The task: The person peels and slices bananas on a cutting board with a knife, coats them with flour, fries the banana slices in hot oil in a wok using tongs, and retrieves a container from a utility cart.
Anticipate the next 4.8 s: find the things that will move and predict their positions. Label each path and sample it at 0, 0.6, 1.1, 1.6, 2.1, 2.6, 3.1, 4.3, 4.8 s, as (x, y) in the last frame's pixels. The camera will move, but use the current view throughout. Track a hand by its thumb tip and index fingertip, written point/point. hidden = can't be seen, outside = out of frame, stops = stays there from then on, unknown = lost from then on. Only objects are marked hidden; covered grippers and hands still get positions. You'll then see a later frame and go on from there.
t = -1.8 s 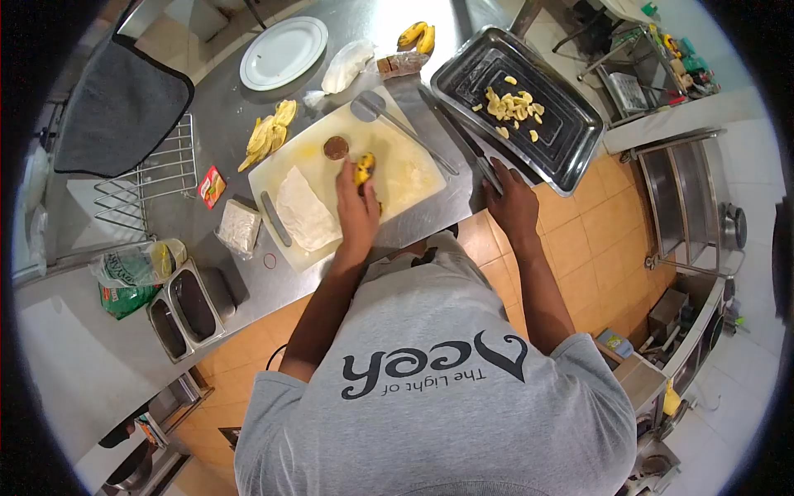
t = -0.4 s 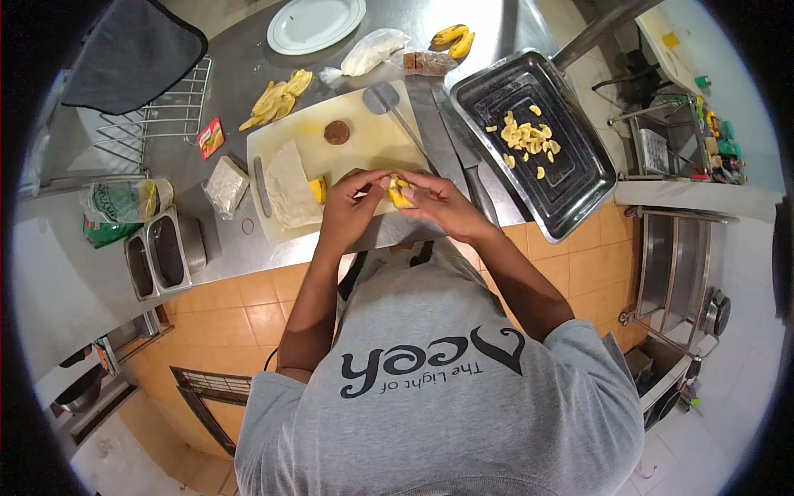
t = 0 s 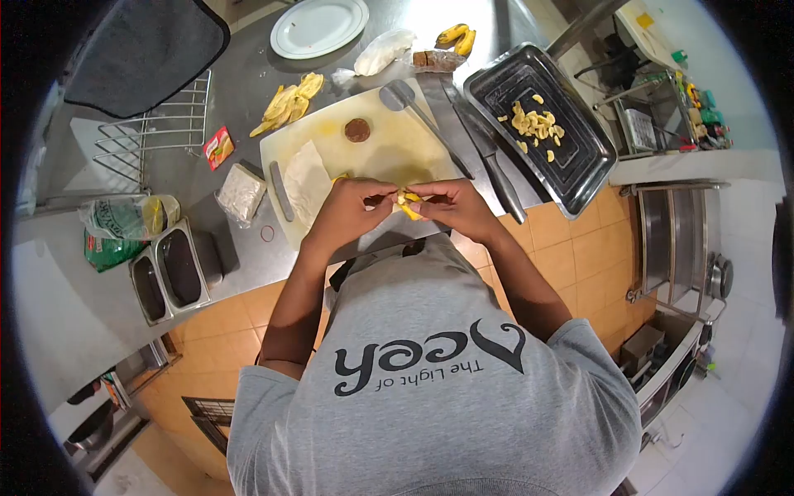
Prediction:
banana half (pale flesh): (408, 203) (381, 229) (383, 217) (415, 197) (448, 172) (446, 166) (431, 162) (401, 162) (401, 178)
spotted yellow banana peel: hidden hidden hidden hidden hidden hidden (400, 171) (371, 170) (374, 189)
left hand: (391, 198)/(396, 190) (368, 216)/(376, 210) (370, 200)/(385, 196) (402, 182)/(407, 182) (405, 159)/(413, 159) (431, 157)/(438, 148) (385, 164)/(399, 161) (384, 171)/(387, 153) (382, 186)/(389, 166)
right hand: (415, 208)/(406, 190) (394, 233)/(385, 215) (393, 221)/(391, 208) (408, 210)/(419, 189) (448, 185)/(451, 160) (442, 178)/(447, 150) (425, 174)/(426, 149) (396, 164)/(404, 146) (401, 181)/(414, 158)

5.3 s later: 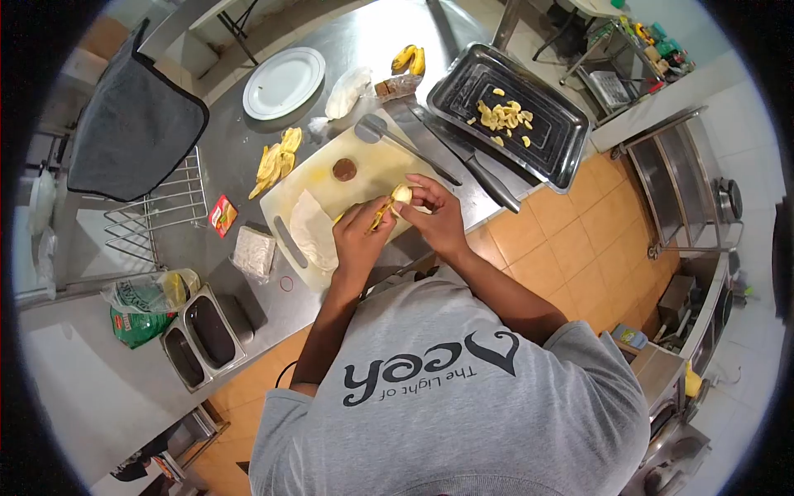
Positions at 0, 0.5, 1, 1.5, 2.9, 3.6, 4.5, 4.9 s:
banana half (pale flesh): (402, 196) (423, 186) (458, 178) (461, 172) (372, 189) (389, 197) (376, 207) (370, 195)
spotted yellow banana peel: (380, 215) (398, 203) (433, 184) (433, 183) (354, 194) (369, 195) (357, 213) (348, 195)
left hand: (386, 213)/(384, 196) (404, 196)/(402, 184) (448, 181)/(443, 170) (445, 172)/(436, 170) (360, 191)/(358, 185) (382, 202)/(375, 190) (361, 217)/(356, 214) (349, 198)/(352, 202)
right hand: (396, 207)/(405, 177) (420, 195)/(420, 167) (463, 184)/(454, 170) (468, 181)/(463, 157) (373, 201)/(373, 178) (393, 203)/(396, 182) (375, 215)/(375, 197) (372, 204)/(370, 187)

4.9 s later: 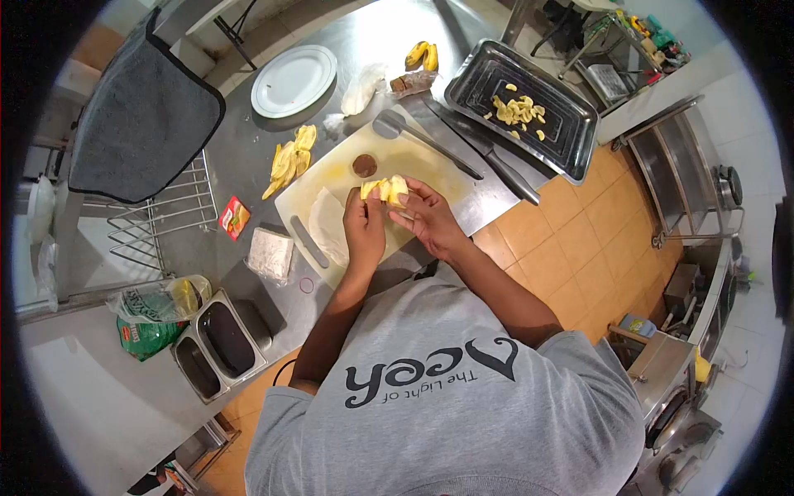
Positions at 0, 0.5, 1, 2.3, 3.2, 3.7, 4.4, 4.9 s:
banana half (pale flesh): (397, 190) (393, 191) (399, 193) (412, 187) (409, 189) (499, 112) (449, 148) (414, 180)
spotted yellow banana peel: (373, 190) (369, 194) (376, 201) (328, 189) stops
large kitchen knife: (485, 151) (485, 151) (485, 151) (485, 151) (485, 151) (485, 151) (492, 157) (494, 172)
left hand: (376, 193)/(378, 197) (384, 192)/(374, 190) (390, 201)/(380, 197) (328, 190)/(317, 177) (408, 195)/(407, 178) (499, 122)/(495, 105) (448, 159)/(436, 142) (415, 185)/(409, 176)
right hand: (402, 198)/(396, 181) (394, 204)/(393, 183) (399, 207)/(400, 185) (414, 195)/(408, 166) (437, 156)/(440, 139) (517, 191)/(516, 180) (513, 188)/(508, 148) (521, 212)/(514, 170)

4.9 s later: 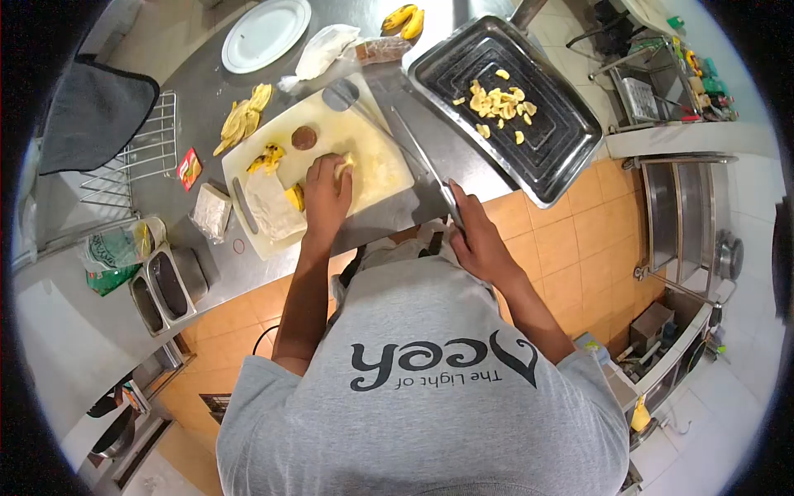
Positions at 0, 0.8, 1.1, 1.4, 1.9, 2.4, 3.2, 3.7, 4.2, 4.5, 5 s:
banana half (pale flesh): (344, 165) (340, 169) (340, 169) (341, 167) (332, 170) (326, 180) hidden hidden hidden hidden hidden
large kitchen knife: (433, 174) (386, 199) (385, 200) (385, 196) (385, 200) (383, 162) hidden hidden hidden hidden hidden
metal tongs with red handles: hidden hidden hidden hidden hidden hidden hidden (504, 490) outside (587, 472) (580, 472)
left hand: (346, 169)/(340, 159) (344, 167)/(340, 156) (347, 169)/(342, 157) (346, 169)/(339, 158) (333, 175)/(327, 164) (342, 233)/(342, 222) (507, 400)/(511, 393) (545, 423)/(546, 419) (616, 424)/(616, 424) (612, 431)/(612, 433) (609, 430)/(610, 431)
right hand: (451, 228)/(453, 179) (416, 254)/(405, 214) (412, 253)/(402, 213) (415, 245)/(403, 209) (417, 259)/(405, 227) (407, 206)/(394, 183) (528, 432)/(534, 429) (493, 490)/(489, 495) outside (578, 477)/(573, 480) (573, 476)/(571, 479)

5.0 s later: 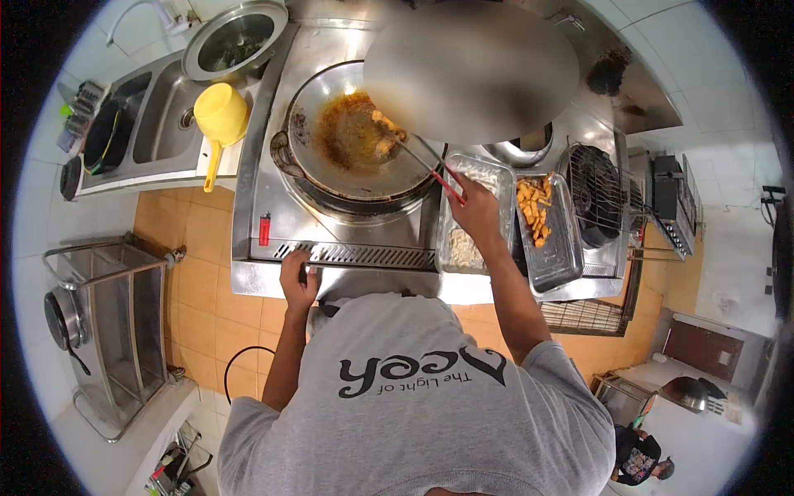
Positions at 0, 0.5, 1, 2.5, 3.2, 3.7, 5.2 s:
metal tongs with red handles: (426, 162) (418, 162) (387, 198) (394, 216) (414, 195) (526, 202) (580, 266)
golden fried banana piece: (383, 122) (376, 127) (335, 161) (343, 178) (348, 167) (437, 155) (567, 218)
left hand: (311, 267)/(309, 255) (312, 268)/(309, 255) (312, 268)/(309, 257) (311, 265)/(312, 260) (324, 265)/(318, 257) (346, 262)/(326, 260) (341, 263)/(324, 259)
right hand: (449, 193)/(457, 173) (460, 192)/(454, 198) (425, 231)/(428, 213) (434, 254)/(428, 234) (449, 221)/(446, 206) (566, 235)/(569, 214) (584, 300)/(593, 287)

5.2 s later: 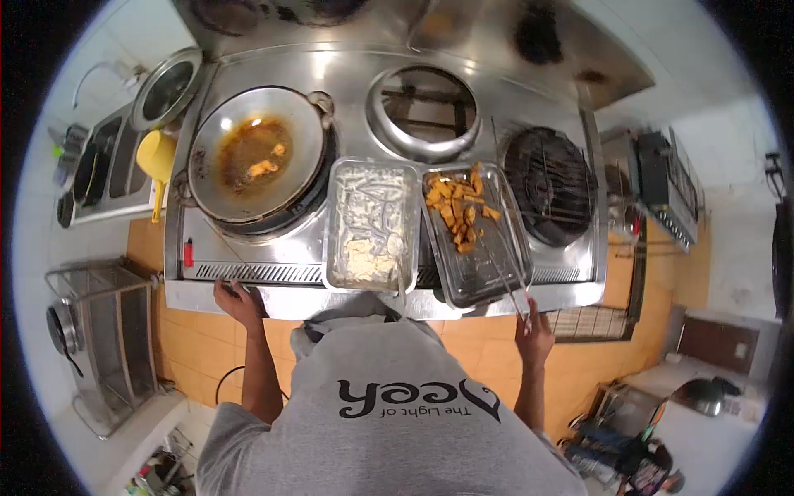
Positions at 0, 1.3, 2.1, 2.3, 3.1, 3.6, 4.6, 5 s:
metal tongs with red handles: (509, 273) (282, 214) (277, 218) (276, 218) (300, 202) (487, 254) (545, 397) (531, 280)
golden fried banana piece: (262, 169) (248, 200) (244, 205) (243, 204) (255, 178) (443, 169) (447, 414) (481, 220)
left hand: (233, 280)/(220, 277) (238, 286)/(228, 276) (242, 285)/(231, 276) (246, 286)/(233, 275) (246, 289)/(234, 278) (245, 285)/(234, 277) (258, 263)/(237, 259) (263, 263)/(248, 255)
right hand: (522, 315)/(533, 299) (325, 228)/(314, 208) (328, 234)/(312, 213) (326, 232)/(310, 213) (343, 229)/(344, 205) (513, 322)/(518, 306) (615, 361)/(623, 351) (565, 326)/(573, 304)

